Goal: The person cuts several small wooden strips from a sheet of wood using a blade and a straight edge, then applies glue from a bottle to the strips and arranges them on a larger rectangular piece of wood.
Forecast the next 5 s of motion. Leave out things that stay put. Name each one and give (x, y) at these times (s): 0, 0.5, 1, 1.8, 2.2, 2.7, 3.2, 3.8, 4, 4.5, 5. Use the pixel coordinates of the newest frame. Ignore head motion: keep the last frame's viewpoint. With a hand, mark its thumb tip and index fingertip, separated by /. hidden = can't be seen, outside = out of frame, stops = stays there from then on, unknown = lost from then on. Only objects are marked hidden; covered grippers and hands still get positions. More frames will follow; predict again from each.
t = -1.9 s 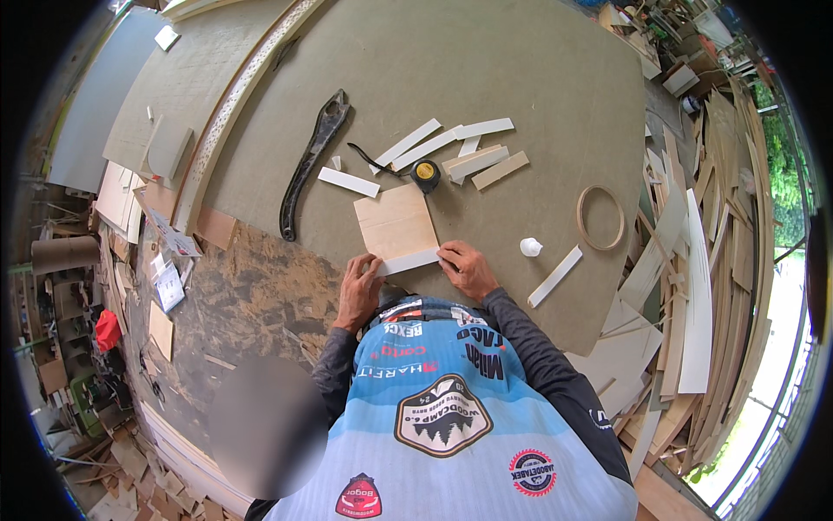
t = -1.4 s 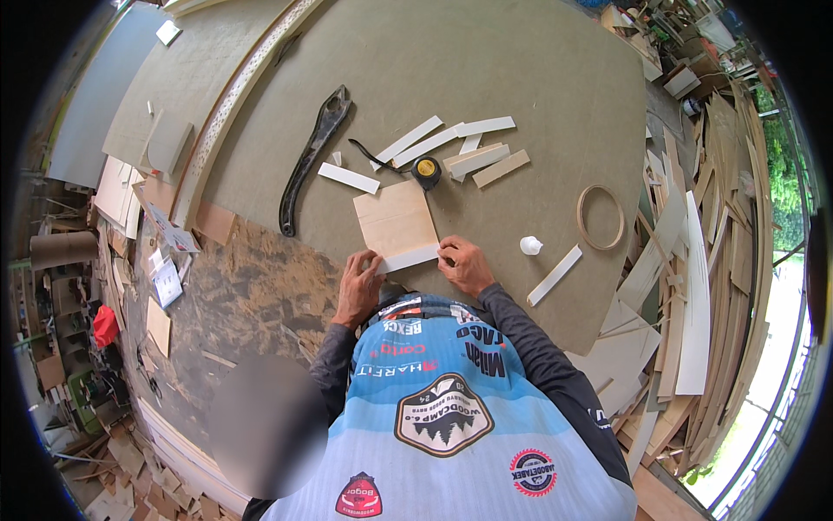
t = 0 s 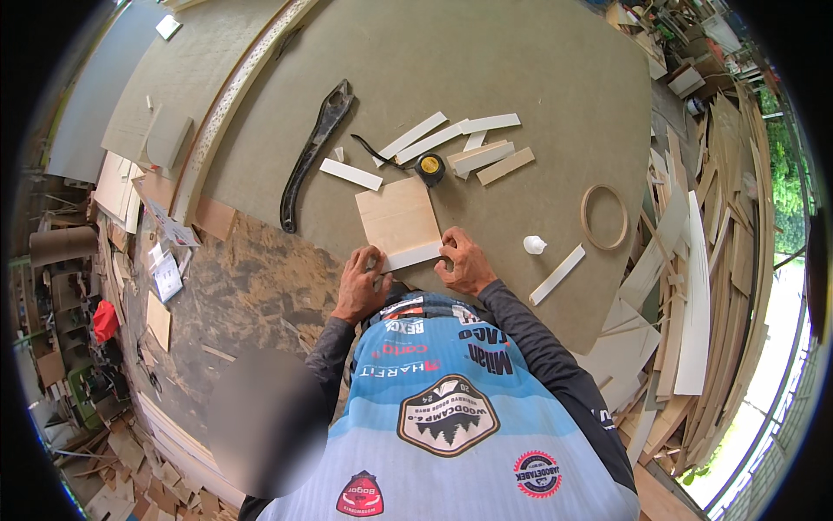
rectangular plywood board: (397, 216) (397, 216) (397, 216) (413, 220) (417, 220) (431, 234) stops
white wooden strip: (411, 255) (415, 253) (415, 253) (437, 251) (446, 248) (470, 241) stops
white wooden strip: (351, 173) (351, 173) (351, 173) (351, 173) (362, 182) (407, 210) (403, 230) (409, 235) stops
small white glue bottle: (534, 245) (534, 245) (534, 245) (534, 245) (534, 245) (535, 247) (517, 268) (436, 288) (438, 287) (422, 287) (393, 284)
left hand: (387, 277)/(385, 257) (408, 278)/(415, 259) (406, 281)/(412, 261) (348, 200)/(356, 179) (347, 196)/(361, 178) (385, 222)/(394, 208) (385, 237)/(394, 220) (396, 234)/(410, 219) stops
right hand: (443, 260)/(445, 256) (449, 256)/(449, 249) (446, 272)/(432, 252) (462, 253)/(465, 235) (440, 262)/(447, 249) (525, 249)/(548, 252) (502, 266)/(514, 270) (429, 286)/(440, 294) (432, 284)/(443, 293) (416, 285)/(427, 294) (385, 285)/(400, 288)

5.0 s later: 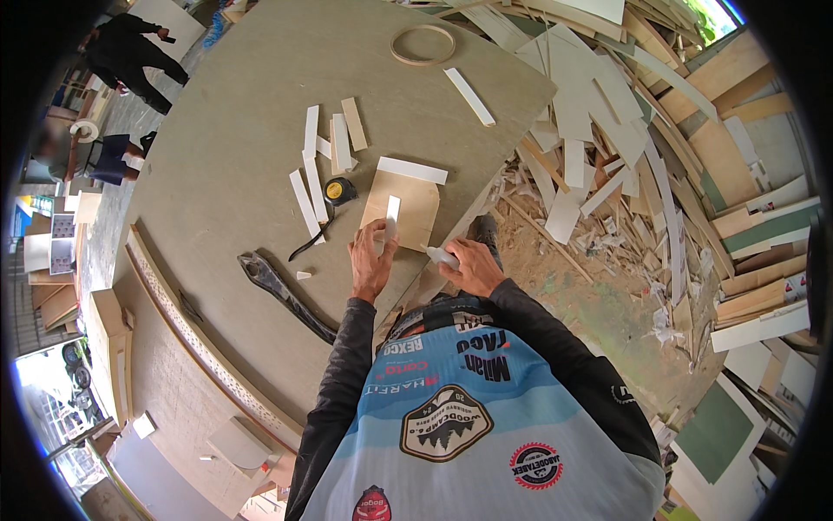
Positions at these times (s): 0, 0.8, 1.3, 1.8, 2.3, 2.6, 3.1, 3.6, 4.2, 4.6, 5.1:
white wooden strip: (391, 219) (419, 216) (425, 213) (424, 217) (423, 225) (423, 225) (426, 220) (425, 218) (425, 217) (426, 216) (426, 224)
small white glue bottle: (441, 257) (457, 106) (446, 110) stops
left hand: (396, 239)/(385, 224) (423, 235)/(409, 222) (432, 230)/(414, 219) (432, 233)/(412, 218) (427, 262)/(411, 251) (427, 260)/(412, 251) (427, 258)/(414, 251) (426, 259)/(419, 251) (426, 256)/(422, 252) (428, 258)/(420, 254) (436, 264)/(421, 252)
right hand: (441, 266)/(449, 253) (457, 119)/(462, 107) (457, 125)/(461, 103) (443, 198)/(430, 196) (442, 196)/(433, 192) (443, 196)/(433, 191) (447, 194)/(435, 187) (447, 191)/(436, 188) (447, 190)/(441, 188) (448, 189)/(443, 187) (455, 214)/(432, 213)

